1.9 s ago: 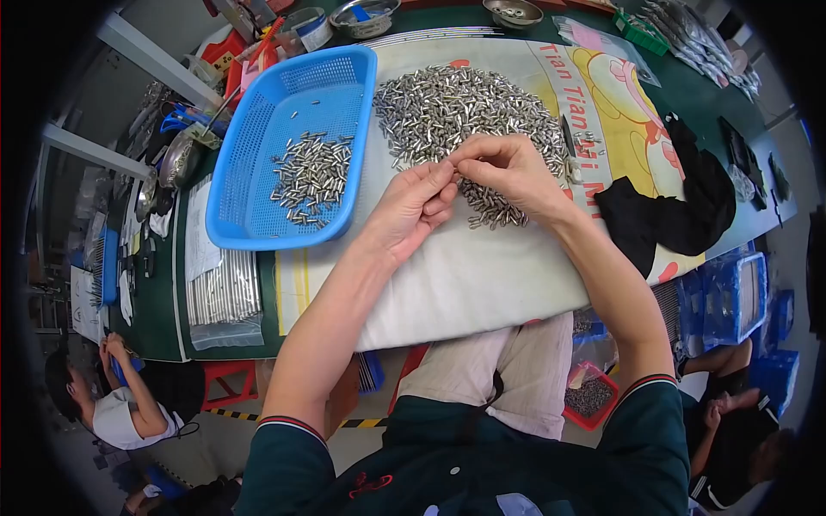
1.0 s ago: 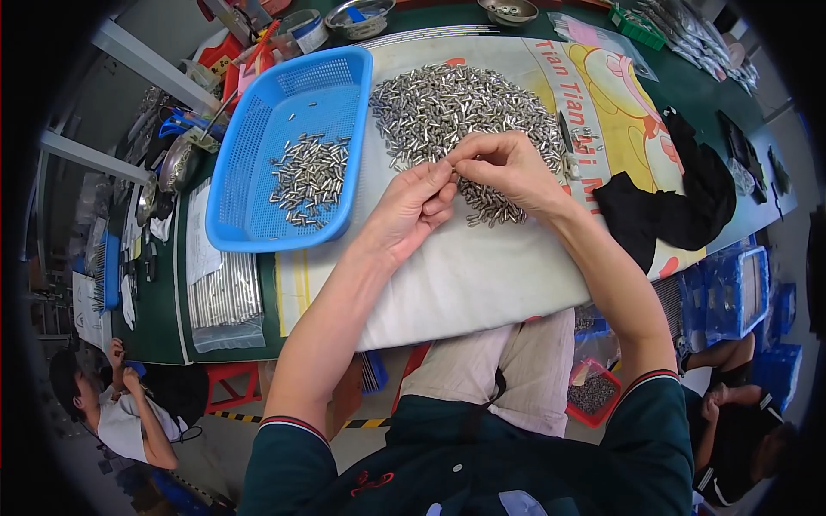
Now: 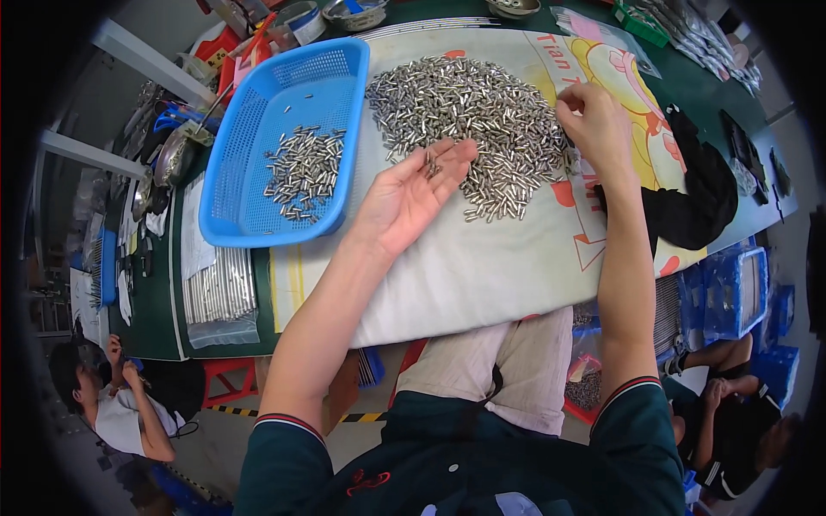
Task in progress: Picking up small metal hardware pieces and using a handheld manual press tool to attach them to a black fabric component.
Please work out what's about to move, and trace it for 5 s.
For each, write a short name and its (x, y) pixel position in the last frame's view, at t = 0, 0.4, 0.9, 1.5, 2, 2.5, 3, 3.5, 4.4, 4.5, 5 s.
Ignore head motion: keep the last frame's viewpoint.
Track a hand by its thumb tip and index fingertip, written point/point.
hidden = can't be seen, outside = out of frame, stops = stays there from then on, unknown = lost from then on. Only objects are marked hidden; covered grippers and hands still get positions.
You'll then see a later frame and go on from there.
left hand: (417, 147)/(446, 143) (415, 148)/(444, 141) (412, 148)/(443, 142) (415, 146)/(449, 142) (412, 143)/(446, 140) (429, 150)/(436, 160) (430, 151)/(436, 164) (433, 152)/(439, 165) (282, 129)/(278, 104) (304, 141)/(297, 109) (449, 170)/(445, 156)
right hand: (562, 114)/(566, 114) (454, 166)/(451, 158) (436, 182)/(439, 176) (458, 156)/(457, 150) (444, 179)/(443, 171) (452, 160)/(448, 153) (453, 159)/(451, 157) (453, 161)/(456, 156) (517, 109)/(516, 108) (507, 116)/(515, 114) (484, 146)/(480, 136)

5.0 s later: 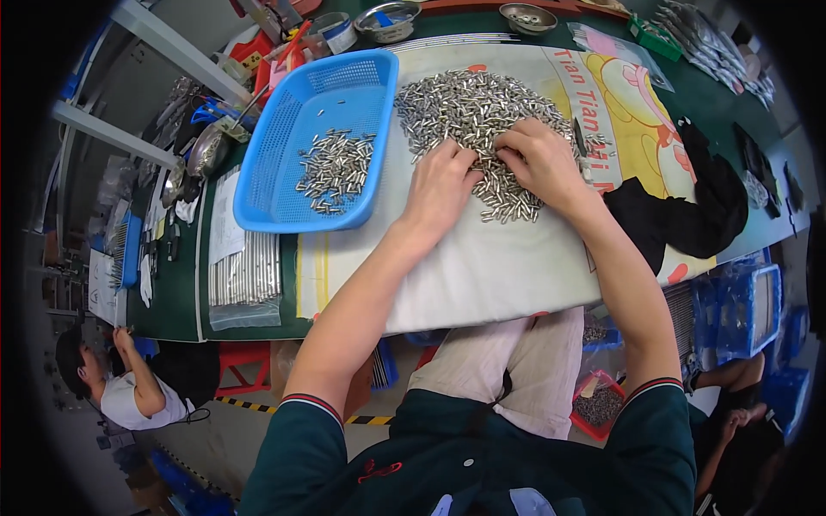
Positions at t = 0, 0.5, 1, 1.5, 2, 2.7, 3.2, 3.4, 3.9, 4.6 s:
left hand: (472, 174)/(470, 160) (472, 173)/(471, 169) (451, 167)/(453, 166) (446, 167)/(449, 160) (459, 170)/(460, 162) (453, 187)/(455, 180) (446, 184)/(450, 180) (446, 185)/(451, 183) (452, 187)/(453, 183) (459, 188)/(460, 186)
right hand: (505, 152)/(502, 143) (511, 146)/(512, 140) (495, 163)/(491, 154) (502, 155)/(504, 149) (499, 158)/(501, 152) (497, 162)/(499, 157) (466, 189)/(467, 184) (472, 189)/(476, 183) (524, 235)/(527, 232) (513, 213)/(517, 209)

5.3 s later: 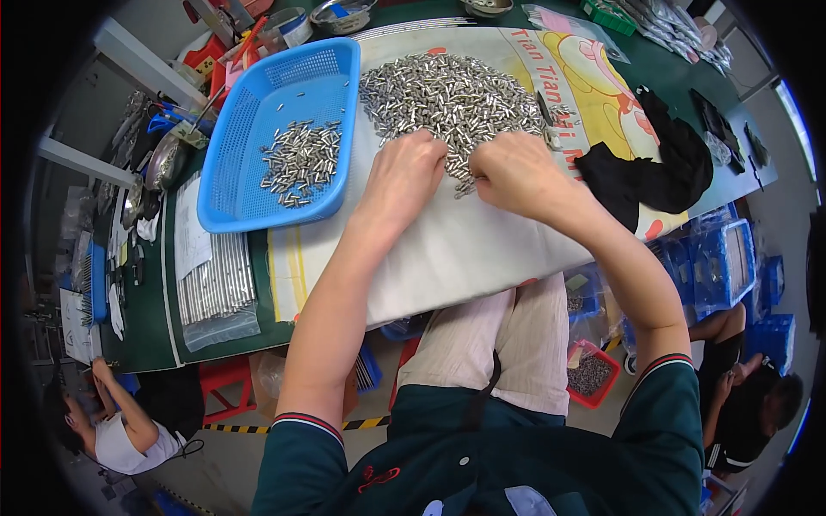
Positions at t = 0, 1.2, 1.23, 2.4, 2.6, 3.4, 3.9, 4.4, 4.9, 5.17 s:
second handful of small metal pieces: hidden (440, 114) (441, 115) (441, 132) (443, 136) stops
left hand: (433, 159)/(435, 154) (432, 120)/(433, 107) (431, 121)/(433, 107) (432, 134)/(441, 134) (433, 134)/(446, 141) (428, 139)/(441, 146) (428, 139)/(443, 146) (435, 138)/(445, 145) stops
right hand: (483, 171)/(483, 170) (450, 122)/(451, 113) (450, 122)/(451, 114) (446, 140)/(450, 139) (448, 141)/(452, 145) (456, 133)/(452, 144) (456, 133)/(452, 143) (451, 138)/(451, 145) (454, 136)/(447, 137) (455, 138)/(448, 135)

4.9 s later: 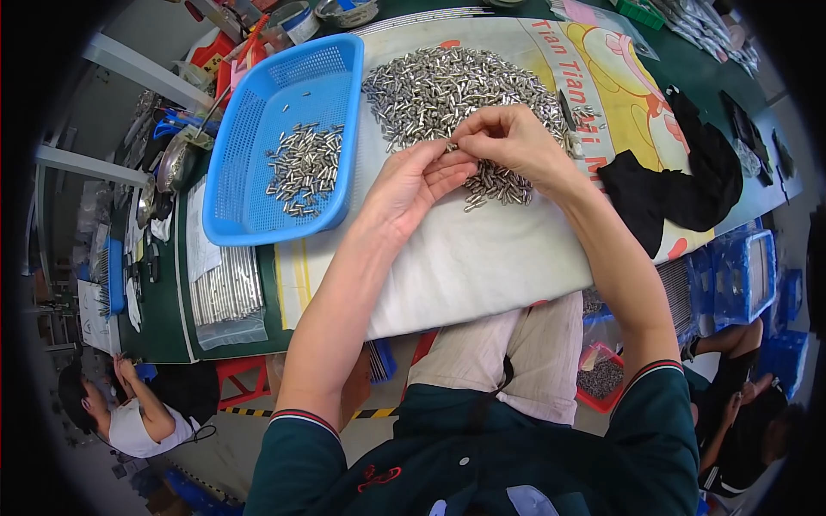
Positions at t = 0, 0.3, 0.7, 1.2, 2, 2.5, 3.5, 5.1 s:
second handful of small metal pieces: (450, 146) (451, 146) (451, 146) (447, 150) (439, 116) (444, 122) (441, 122) (437, 131)
left hand: (437, 141)/(452, 145) (438, 142)/(452, 144) (436, 141)/(451, 144) (430, 138)/(449, 144) (422, 101)/(462, 111) (427, 103)/(463, 118) (427, 106)/(464, 119) (420, 113)/(457, 121)

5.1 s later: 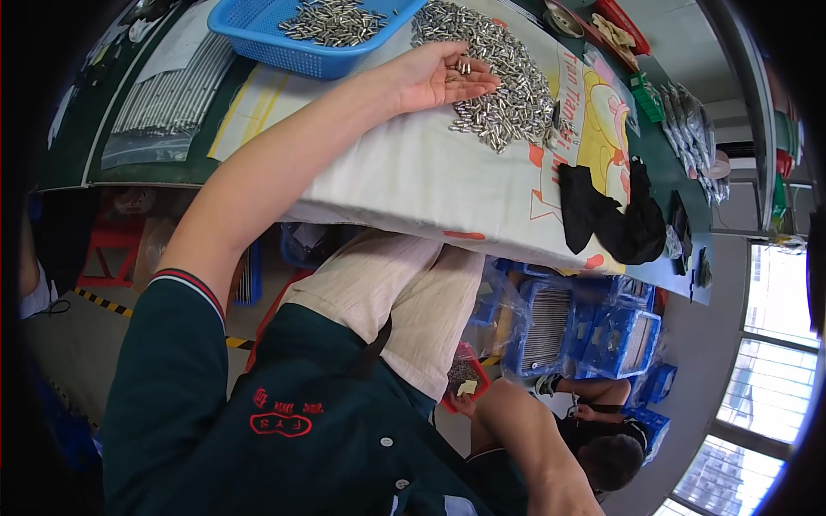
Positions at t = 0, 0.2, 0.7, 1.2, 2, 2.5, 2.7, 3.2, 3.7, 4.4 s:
black fabric sleeve: (622, 232) (622, 232) (622, 232) (622, 232) (622, 232) (622, 232) (622, 232) (631, 240) (618, 220) (611, 214)
second handful of small metal pieces: (463, 66) (467, 66) (461, 77) (457, 84) hidden hidden hidden hidden hidden hidden
left hand: (464, 45)/(483, 69) (468, 46)/(485, 70) (481, 62)/(489, 82) (473, 72)/(481, 87) outside (489, 55)/(506, 43) (494, 115)/(505, 112) (487, 115)/(494, 113) (491, 138)/(493, 135) (481, 219)/(481, 212)
right hand: outside outside outside (490, 210)/(485, 230) (492, 144)/(484, 162) (500, 153)/(491, 167) (572, 176)/(567, 186) (599, 186)/(603, 197) (519, 141)/(522, 150) (549, 122)/(561, 126)

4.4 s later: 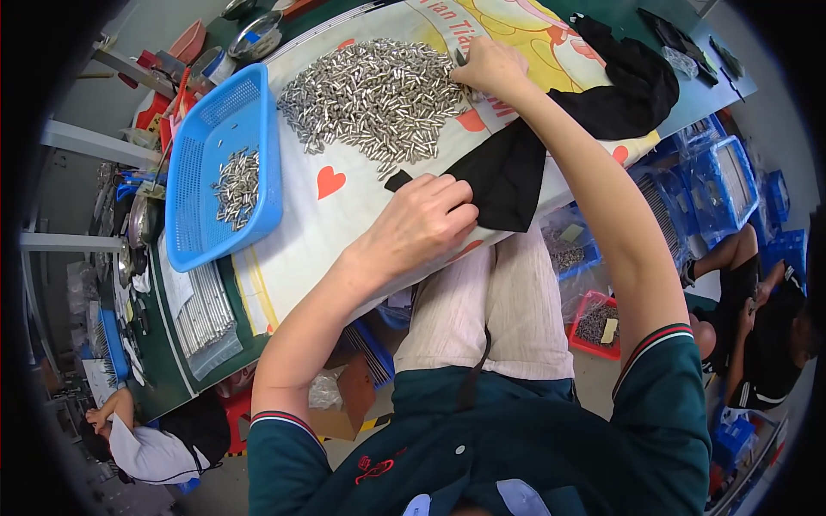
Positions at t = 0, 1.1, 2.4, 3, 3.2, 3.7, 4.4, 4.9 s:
metal hand tool with dark blade and wrapped handle: (463, 67) (491, 146) hidden hidden (488, 156) (479, 151) (482, 157) (483, 158)
single small metal piece: hidden hidden (447, 189) (447, 189) (447, 188) (448, 188) (448, 183) (434, 167)
left hand: (463, 224)/(455, 222) (404, 163)/(408, 157) (436, 194)/(432, 190) (436, 195)/(432, 190) (436, 194)/(432, 190) (437, 194)/(433, 190) (438, 192)/(439, 180) (429, 167)/(435, 160)
right hand: (457, 73)/(473, 63) (468, 141)/(475, 145) unknown

